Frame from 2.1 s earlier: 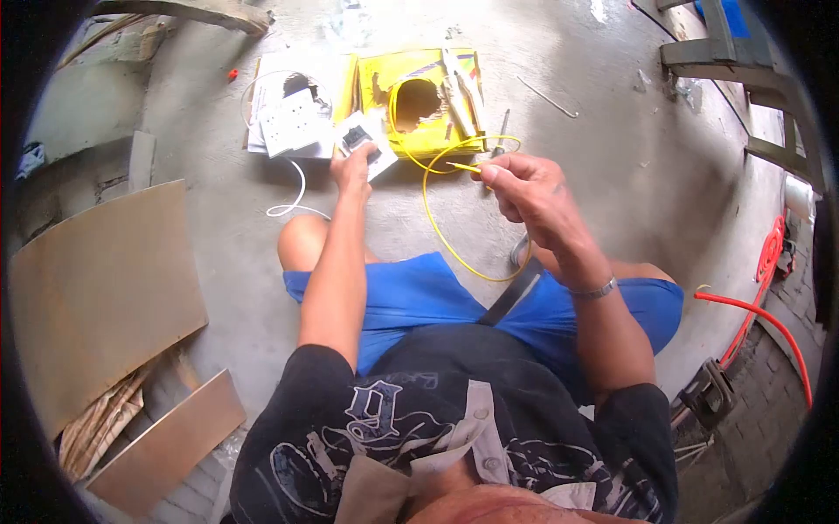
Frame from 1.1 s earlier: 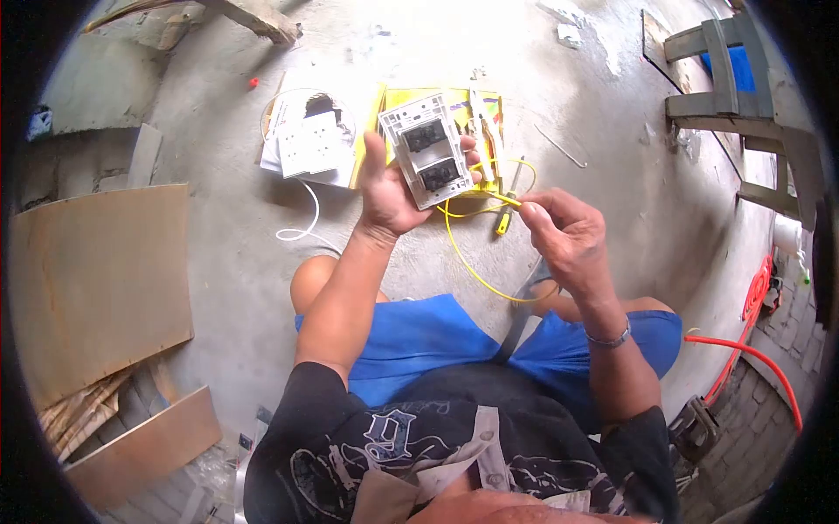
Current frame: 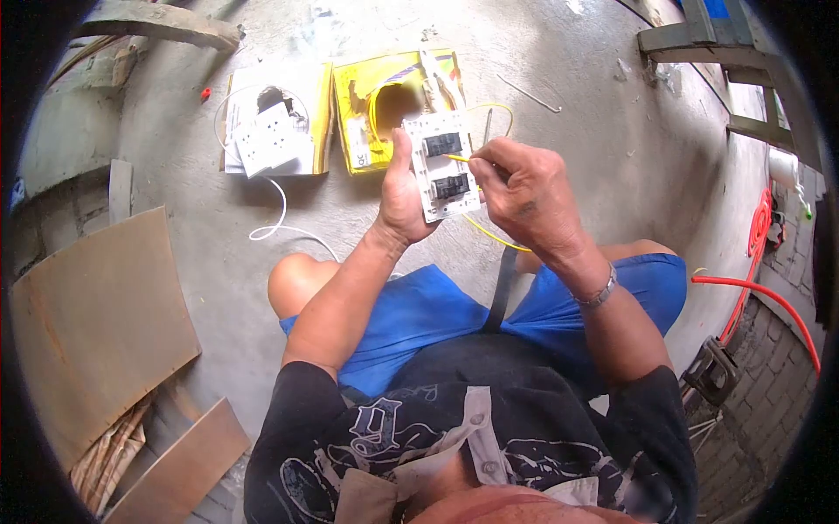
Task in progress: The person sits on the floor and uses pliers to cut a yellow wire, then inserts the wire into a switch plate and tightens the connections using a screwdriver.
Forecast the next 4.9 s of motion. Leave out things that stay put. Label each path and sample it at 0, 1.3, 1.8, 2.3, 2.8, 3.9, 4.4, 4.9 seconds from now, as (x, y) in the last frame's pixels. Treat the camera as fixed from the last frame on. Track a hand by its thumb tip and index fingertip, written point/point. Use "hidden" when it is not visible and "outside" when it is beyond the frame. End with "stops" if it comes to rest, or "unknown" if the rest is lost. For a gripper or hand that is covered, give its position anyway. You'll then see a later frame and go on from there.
white switch plate: (444, 165) (433, 151) (421, 146) (410, 152) (408, 158) (420, 171) (438, 195) (442, 190)
yellow wire: (488, 232) (463, 200) (430, 204) (416, 232) (393, 251) (444, 215) (473, 219) (477, 212)
left hand: (392, 128)/(456, 126) (402, 136)/(448, 122) (388, 135)/(416, 99) (372, 144)/(415, 109) (341, 128)/(419, 116) (369, 139)/(432, 133) (392, 156)/(449, 160) (400, 150)/(458, 158)
right hand: (477, 164)/(491, 173) (479, 155)/(487, 162) (467, 166)/(471, 166) (450, 181)/(447, 174) (457, 180)/(459, 174) (460, 185)/(469, 189) (472, 203)/(472, 198) (478, 201)/(477, 195)

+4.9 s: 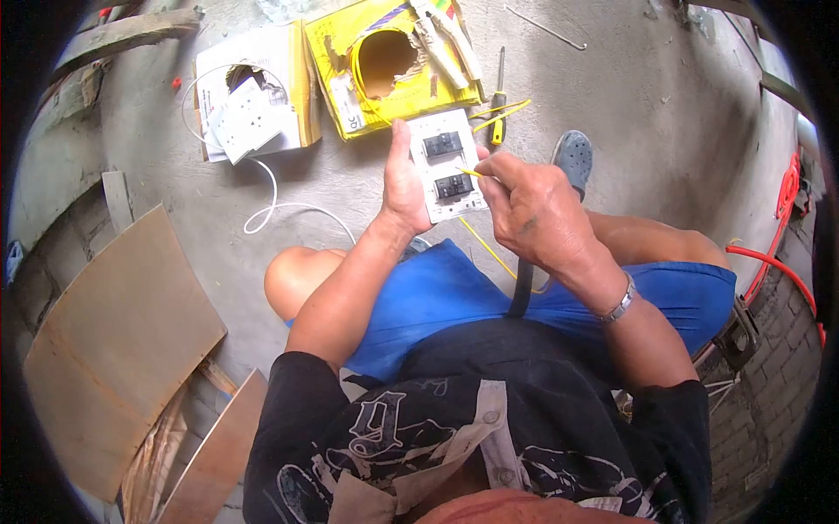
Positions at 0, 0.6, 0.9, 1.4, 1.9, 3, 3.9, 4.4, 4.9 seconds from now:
white switch plate: (447, 165) (457, 170) (457, 168) (446, 147) (442, 167) (335, 129) (339, 113) (314, 129) (324, 135)
yellow wire: (485, 244) (490, 247) (489, 245) (442, 231) (471, 254) (486, 177) (473, 162) stops
yellow and black screwdriver: (498, 101) (498, 101) (498, 101) (498, 101) (498, 101) (498, 101) (565, 67) (381, 97) (274, 251)
left hand: (387, 119)/(464, 122) (405, 124)/(468, 122) (405, 120)/(470, 120) (417, 138)/(436, 103) (417, 129)/(455, 141) (279, 108)/(329, 86) (389, 129)/(304, 92) (257, 118)/(316, 81) (253, 118)/(332, 80)
right hand: (492, 184)/(491, 174) (485, 179)/(499, 180) (490, 173)/(491, 171) (490, 159)/(486, 157) (488, 151)/(483, 160) (494, 122)/(493, 137) (571, 88)/(583, 95) (600, 107)/(590, 49) (557, 197)/(551, 124)

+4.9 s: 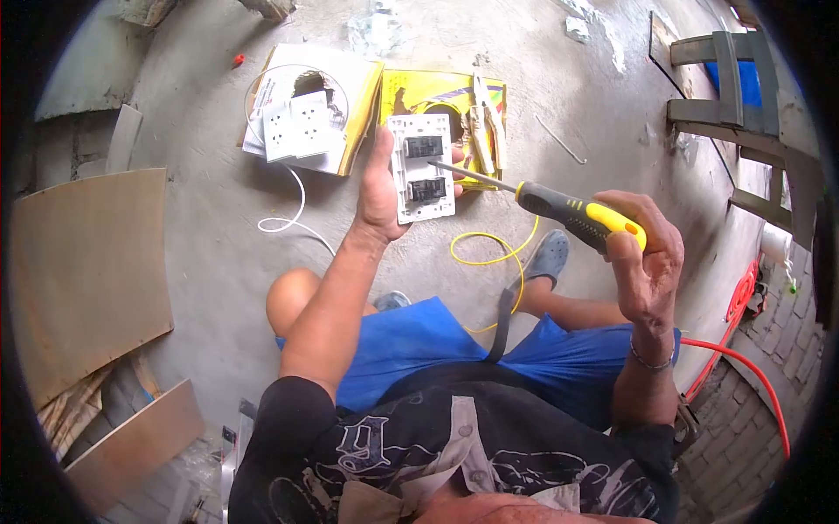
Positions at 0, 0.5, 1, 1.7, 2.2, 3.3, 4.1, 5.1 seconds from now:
white switch plate: (423, 166) (423, 173) (436, 171) (444, 173) (445, 176) (453, 177) (462, 177) (454, 178)
yellow and black screwdriver: (544, 200) (549, 208) (538, 208) (534, 215) (540, 209) (547, 219) (538, 215) (531, 222)
left hand: (380, 124)/(441, 129) (416, 144)/(431, 148) (439, 151)/(428, 144) (457, 160)/(430, 151) (452, 153)/(440, 158) (466, 163)/(441, 155) (484, 177)/(459, 163) (478, 179)/(444, 161)
right hand: (613, 231)/(603, 203) (603, 244)/(604, 209) (582, 237)/(590, 209) (559, 258)/(566, 213) (572, 251)/(575, 210) (571, 256)/(589, 218) (551, 251)/(561, 218) (541, 253)/(562, 212)

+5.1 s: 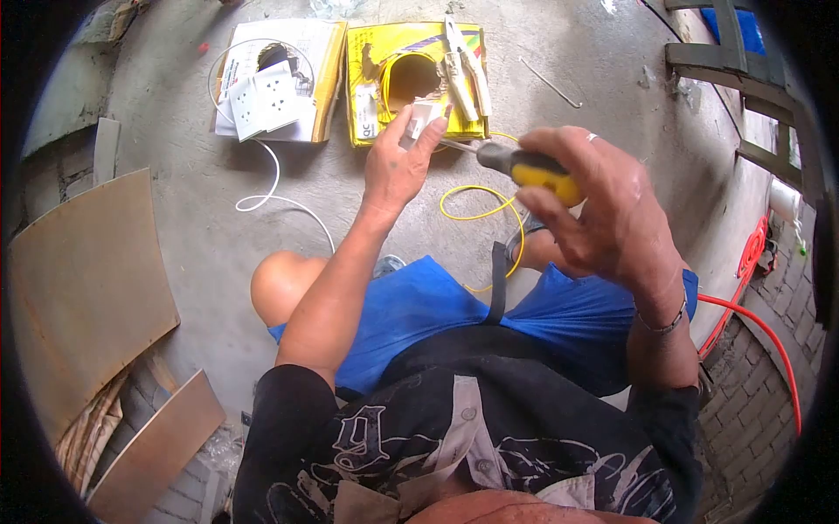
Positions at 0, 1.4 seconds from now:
white switch plate: (422, 126) (398, 122)
yellow and black screwdriver: (501, 159) (560, 85)
left hand: (447, 122)/(413, 109) (382, 85)/(410, 92)
right hand: (518, 196)/(540, 144) (588, 93)/(586, 92)

